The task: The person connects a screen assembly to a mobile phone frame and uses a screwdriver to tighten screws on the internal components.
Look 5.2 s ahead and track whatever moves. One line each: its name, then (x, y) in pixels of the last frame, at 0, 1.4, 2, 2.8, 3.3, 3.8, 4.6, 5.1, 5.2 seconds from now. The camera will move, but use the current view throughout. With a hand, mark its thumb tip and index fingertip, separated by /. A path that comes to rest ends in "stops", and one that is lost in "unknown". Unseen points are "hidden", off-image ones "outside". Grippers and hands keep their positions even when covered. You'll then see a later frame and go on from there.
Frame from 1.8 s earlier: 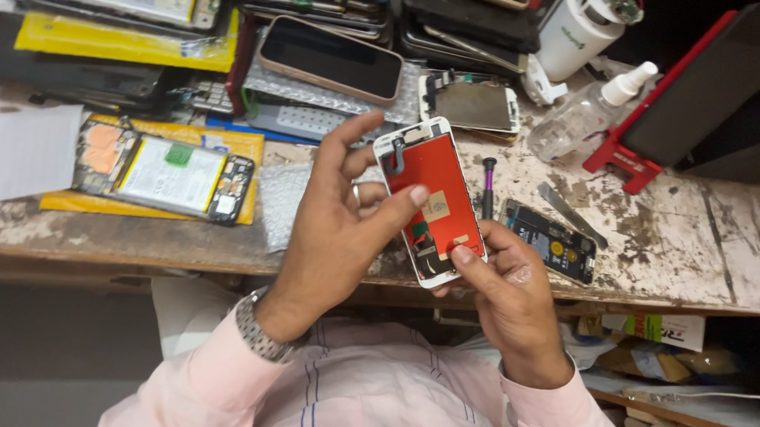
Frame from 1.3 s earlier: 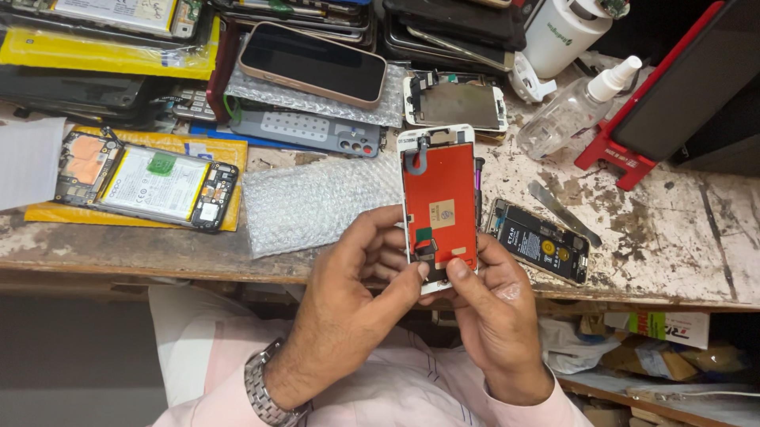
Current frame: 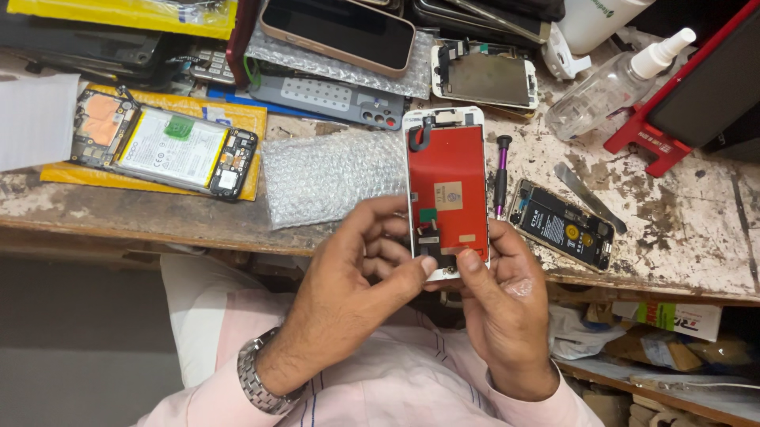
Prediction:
white phone screen assembly with red backing: (446, 193) (429, 191) (431, 197) (441, 202) (393, 246) (418, 243) (418, 268) (363, 233) (352, 231)
open phone frame with black battery: (563, 225) (563, 225) (563, 225) (563, 225) (563, 225) (563, 225) (563, 225) (547, 212) (546, 208)
left hand: (426, 266)/(411, 206) (409, 268)/(414, 225) (416, 270)/(424, 230) (418, 282)/(426, 232) (398, 315)/(420, 179) (413, 318)/(447, 177) (343, 276)/(378, 247) (308, 234)/(313, 221) (299, 233)/(304, 220)
right hand: (470, 251)/(462, 226) (457, 256)/(442, 235) (470, 258)/(450, 237) (475, 263)/(458, 243) (422, 321)/(447, 276) (448, 316)/(528, 244) (537, 288)/(564, 217) (521, 205)/(534, 187) (523, 204)/(536, 191)

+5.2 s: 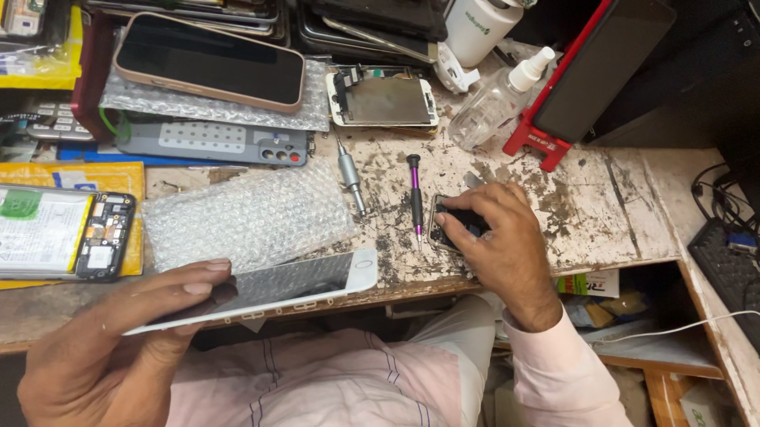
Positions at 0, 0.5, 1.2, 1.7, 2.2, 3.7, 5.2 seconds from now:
white phone screen assembly with red backing: (261, 291) (250, 245) (298, 205) (265, 183) (231, 170) (266, 155) (284, 172)
open phone frame with black battery: (461, 224) (513, 242) (488, 234) (488, 227) (413, 226) (272, 233) (284, 236)
left hand: (195, 307)/(199, 292) (182, 288)/(172, 264) (246, 234)/(247, 209) (197, 222)/(201, 197) (156, 215)/(160, 188) (222, 160)/(222, 151) (246, 173)/(240, 163)
right hand: (440, 221)/(450, 205) (352, 185)/(343, 167) (487, 268)/(492, 207) (481, 266)/(489, 195) (420, 276)/(414, 183) (311, 249)/(305, 208) (351, 216)/(327, 198)

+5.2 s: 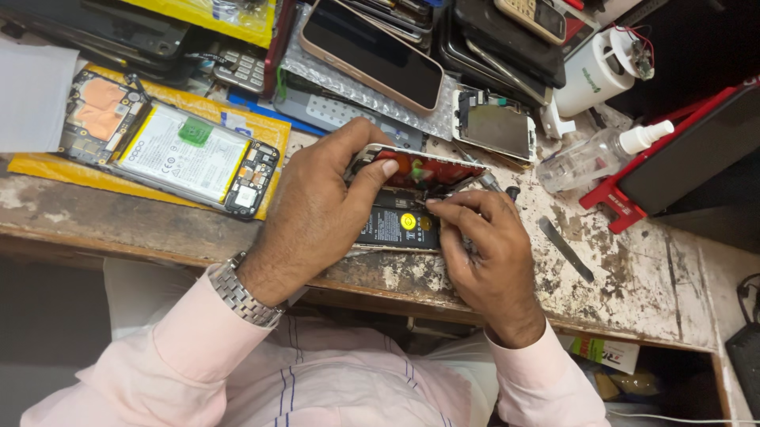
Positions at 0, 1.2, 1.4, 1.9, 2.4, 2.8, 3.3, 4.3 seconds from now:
white phone screen assembly with red backing: (422, 171) (411, 167) (414, 169) (418, 164) (410, 167) (408, 166) (400, 166) (396, 169)
open phone frame with black battery: (398, 225) (387, 226) (387, 230) (389, 230) (387, 228) stops
left hand: (390, 163)/(383, 153) (381, 156)/(375, 145) (376, 156)/(377, 144) (374, 149)/(378, 134) (371, 155)/(373, 146) (368, 155)/(368, 145) (360, 157)/(361, 146) (359, 158)/(362, 150)
right hand: (445, 223)/(432, 202) (443, 222)/(439, 209) (441, 224)/(443, 212) (440, 225)/(429, 200) (435, 225)/(422, 205) (435, 224)/(418, 202) (437, 227)/(416, 202) (428, 233)/(406, 207)

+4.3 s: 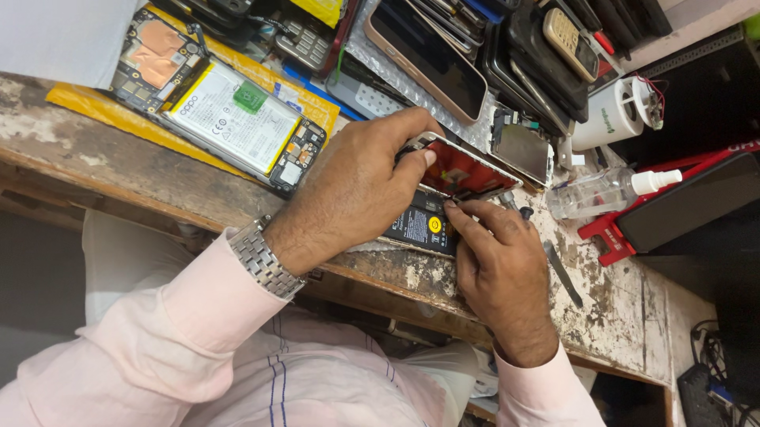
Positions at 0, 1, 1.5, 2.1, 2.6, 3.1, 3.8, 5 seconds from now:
left hand: (431, 150)/(431, 143) (432, 151)/(433, 138) (434, 150)/(436, 138) (434, 155)/(439, 145) (436, 160)/(439, 151) (433, 138)/(435, 118) (437, 157)/(431, 151) (444, 174)/(441, 162)
right hand: (465, 235)/(451, 206) (463, 234)/(454, 205) (461, 234)/(451, 199) (473, 233)/(465, 200) (468, 233)/(458, 202) (478, 244)/(478, 228) (466, 245)/(473, 223) (458, 219)/(464, 203)

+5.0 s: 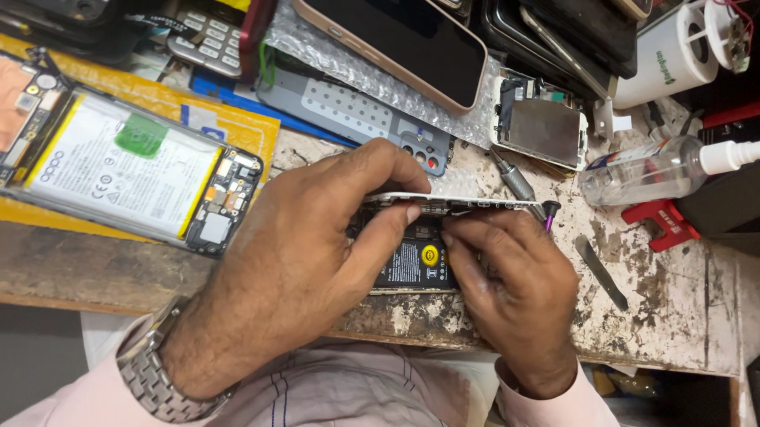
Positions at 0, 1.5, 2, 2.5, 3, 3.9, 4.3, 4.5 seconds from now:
white phone screen assembly with red backing: (454, 203) (454, 220) (448, 222) (464, 219) (457, 230) (441, 242) (440, 245) (432, 240)
open phone frame with black battery: (413, 259) (414, 263) (413, 266) (412, 264) (365, 288) (358, 288) stops
left hand: (412, 211)/(410, 189) (408, 225)/(409, 205) (408, 222)/(408, 196) (390, 207)/(404, 187) (376, 225)/(398, 202) (365, 241)/(382, 222) (361, 243)/(382, 222) (355, 239)/(381, 217)
right hand: (452, 241)/(459, 222) (461, 282)/(444, 238) (466, 277)/(447, 240) (479, 280)/(465, 241) (387, 276)/(388, 247) (383, 266)/(377, 247) (382, 257)/(374, 250) (382, 253)/(367, 248)

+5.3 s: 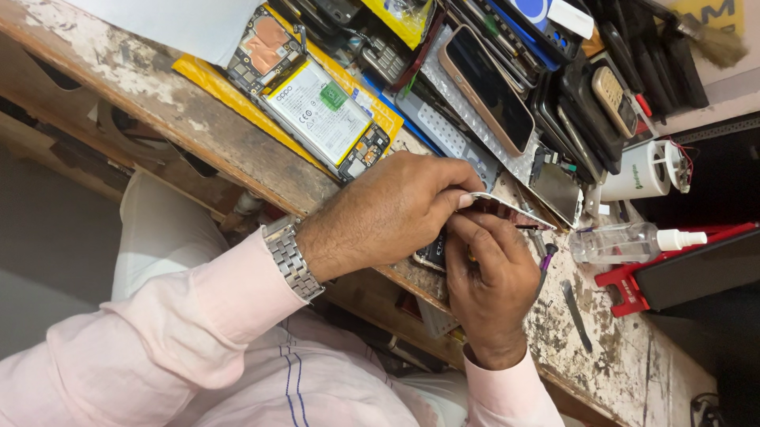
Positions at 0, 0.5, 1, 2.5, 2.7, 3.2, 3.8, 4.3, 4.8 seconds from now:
white phone screen assembly with red backing: (506, 210) (504, 212) (502, 211) (501, 203) (498, 194) (494, 199) (492, 198) (491, 198) (499, 197)
left hand: (467, 196)/(472, 193) (465, 198)/(469, 195) (463, 200)/(468, 199) (452, 194)/(465, 193) (455, 189)/(465, 182) stops
right hand: (454, 228)/(455, 216) (452, 233)/(453, 218) (450, 232)/(452, 221) (447, 238)/(445, 220) (450, 238)/(446, 215) (456, 239)/(447, 217) (450, 239)/(448, 212) (440, 238)/(445, 212) (447, 244)/(444, 215)

